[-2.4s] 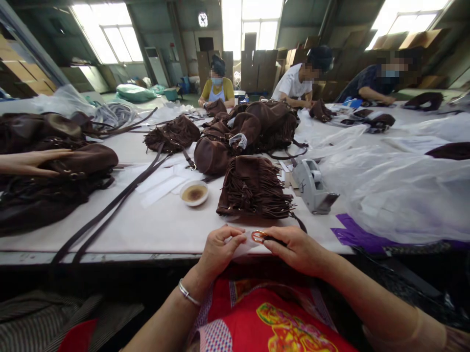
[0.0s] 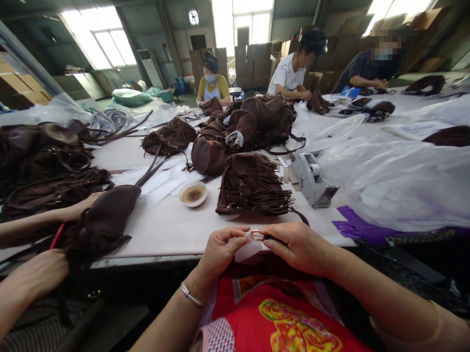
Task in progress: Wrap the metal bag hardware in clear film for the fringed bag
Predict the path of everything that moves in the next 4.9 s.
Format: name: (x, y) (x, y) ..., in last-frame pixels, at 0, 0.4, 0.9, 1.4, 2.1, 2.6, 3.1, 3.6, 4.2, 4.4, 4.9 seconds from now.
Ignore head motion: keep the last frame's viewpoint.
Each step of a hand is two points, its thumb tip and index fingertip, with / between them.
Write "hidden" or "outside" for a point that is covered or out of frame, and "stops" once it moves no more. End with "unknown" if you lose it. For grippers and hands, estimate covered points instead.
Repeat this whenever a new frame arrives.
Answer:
brown strap with metal clasp: (259, 235) (259, 238) (259, 237) (260, 244) (257, 239) (257, 238) (260, 242) (267, 233) (272, 236) (273, 236) (279, 237)
clear film sleeve: (248, 246) (246, 243) (248, 244) (249, 249) (250, 238) (250, 237) (257, 247) (261, 233) (261, 236) (264, 240) (273, 236)
left hand: (247, 239)/(248, 239) (244, 234)/(247, 235) (246, 237)/(250, 237) (251, 238)/(253, 245) (251, 228)/(254, 236) (248, 228)/(252, 233) (258, 238)/(261, 245) (265, 227)/(265, 235) (270, 249)/(267, 241) (270, 253)/(264, 250) (283, 249)/(280, 249)
right hand: (265, 244)/(257, 240) (264, 243)/(259, 249) (262, 243)/(263, 251) (268, 254)/(261, 245) (269, 236)/(275, 244) (270, 235)/(276, 244) (267, 242)/(270, 246) (283, 230)/(283, 237) (288, 230)/(291, 239) (287, 231)/(292, 240) (287, 234)/(290, 242)

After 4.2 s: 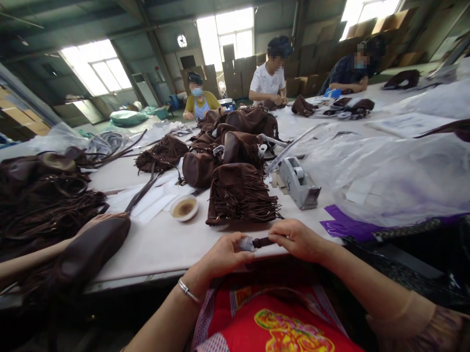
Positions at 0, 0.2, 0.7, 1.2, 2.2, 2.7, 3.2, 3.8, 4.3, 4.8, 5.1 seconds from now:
brown strap with metal clasp: (256, 243) (258, 244) (263, 244) (269, 245) (276, 246) (275, 244) (273, 260) (260, 269) (261, 264) (260, 261) (259, 238)
clear film sleeve: (247, 244) (250, 248) (257, 244) (267, 249) (273, 246) (273, 247) (270, 261) (258, 272) (258, 268) (259, 262) (259, 239)
left hand: (254, 257)/(253, 249) (256, 262)/(251, 259) (267, 256)/(265, 256) (266, 253)/(268, 254) (275, 252)/(280, 254) (280, 255)/(279, 250) (279, 271)/(277, 274) (266, 278)/(265, 288) (261, 269)/(260, 291) (259, 252)/(266, 277) (258, 228)/(264, 249)
right hand: (270, 236)/(275, 245) (270, 237)/(275, 246) (270, 240)/(274, 249) (275, 248)/(276, 251) (276, 248)/(275, 244) (285, 235)/(283, 238) (283, 252)/(281, 260) (271, 259)/(270, 266) (269, 244)/(274, 251) (262, 249)/(269, 256) (262, 226)/(261, 232)

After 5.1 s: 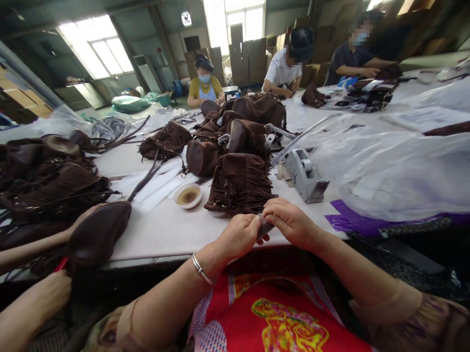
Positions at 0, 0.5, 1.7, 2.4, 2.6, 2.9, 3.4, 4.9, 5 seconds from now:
brown strap with metal clasp: (264, 228) (266, 229) (210, 239) (226, 226) (232, 228) (239, 239) (244, 235) (245, 228) (245, 228)
clear film sleeve: (264, 229) (266, 230) (252, 244) (245, 245) (245, 245) (244, 250) (243, 234) stops
left hand: (263, 217)/(268, 239) (265, 223)/(267, 239) (244, 248)/(247, 251) (233, 235)/(226, 239) (232, 242)/(230, 241) (234, 248)/(233, 252) (236, 227)/(238, 225) (245, 233)/(246, 234) (245, 234)/(246, 234)
right hand: (268, 216)/(266, 222) (271, 226)/(268, 227) (259, 246)/(262, 253) (256, 250)/(261, 255) (250, 241)/(248, 241) (247, 238)/(248, 241) (249, 240)/(252, 243) (253, 238)/(243, 228) (254, 237)/(242, 227)

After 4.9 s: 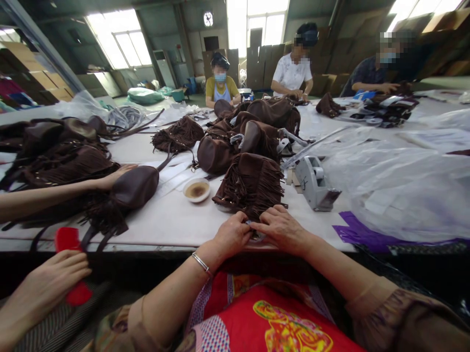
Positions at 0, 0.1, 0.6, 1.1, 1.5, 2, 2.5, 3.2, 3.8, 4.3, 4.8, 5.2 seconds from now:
clear film sleeve: (252, 230) (252, 231) (255, 232) (258, 233) (258, 236) (258, 240) (256, 247) (256, 236) (264, 233) (258, 236) (259, 232) (258, 232)
left hand: (251, 233)/(252, 234) (251, 233)/(252, 234) (251, 238)/(255, 234) (263, 239)/(256, 233) (263, 239)/(260, 234) (258, 248)/(256, 245) (255, 250)/(250, 249) (258, 240)/(256, 238) (258, 239)/(258, 243) (259, 244)/(258, 239) stops
right hand: (260, 238)/(251, 227) (261, 238)/(250, 226) (258, 239)/(258, 231) (259, 238)/(261, 233) (262, 240)/(261, 236) (263, 248)/(256, 239) (257, 245)/(262, 245) (255, 249)/(265, 238) (278, 236)/(269, 234) (263, 242)/(262, 234) stops

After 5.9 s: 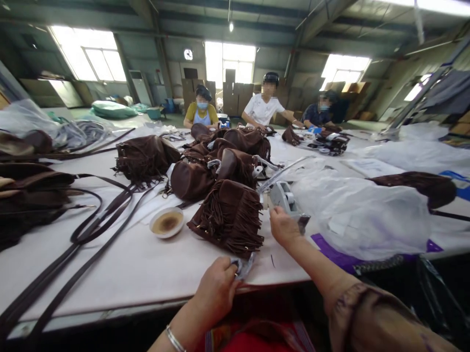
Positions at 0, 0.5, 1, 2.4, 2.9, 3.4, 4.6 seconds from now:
tan cardboard strip: hidden hidden (268, 217) (268, 215) (268, 215) hidden (271, 244)
right hand: (273, 219)/(270, 216) (274, 210)/(272, 213) (277, 230)/(274, 232) (271, 231)/(272, 232) (277, 230)/(272, 233) unknown

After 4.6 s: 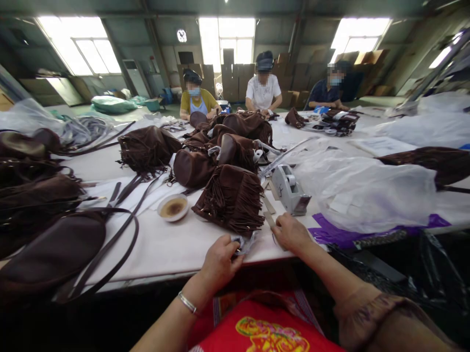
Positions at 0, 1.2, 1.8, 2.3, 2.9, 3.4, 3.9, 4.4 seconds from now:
brown strap with metal clasp: (237, 245) (238, 246) (236, 243) (237, 245) (240, 251) (243, 250) (246, 250) (245, 255)
clear film sleeve: (245, 244) (246, 246) (245, 233) (246, 232) (249, 235) (251, 240) (248, 246) (247, 251)
tan cardboard strip: (272, 224) (275, 237) (265, 261) (259, 258) (271, 285) (267, 284) (268, 286) (263, 287)
left hand: (240, 254)/(240, 252) (240, 255)/(240, 252) (241, 236)/(239, 244) (240, 236)/(240, 238) (247, 241)/(245, 246) (251, 252)/(251, 255) (252, 262)/(253, 261) (252, 265)/(246, 254)
right hand: (275, 226)/(278, 228) (272, 228)/(273, 232) (268, 260)/(271, 272) (261, 256)/(263, 266) (253, 254)/(258, 267) (252, 256)/(248, 257) (249, 248)/(245, 251) (249, 249)/(243, 254)

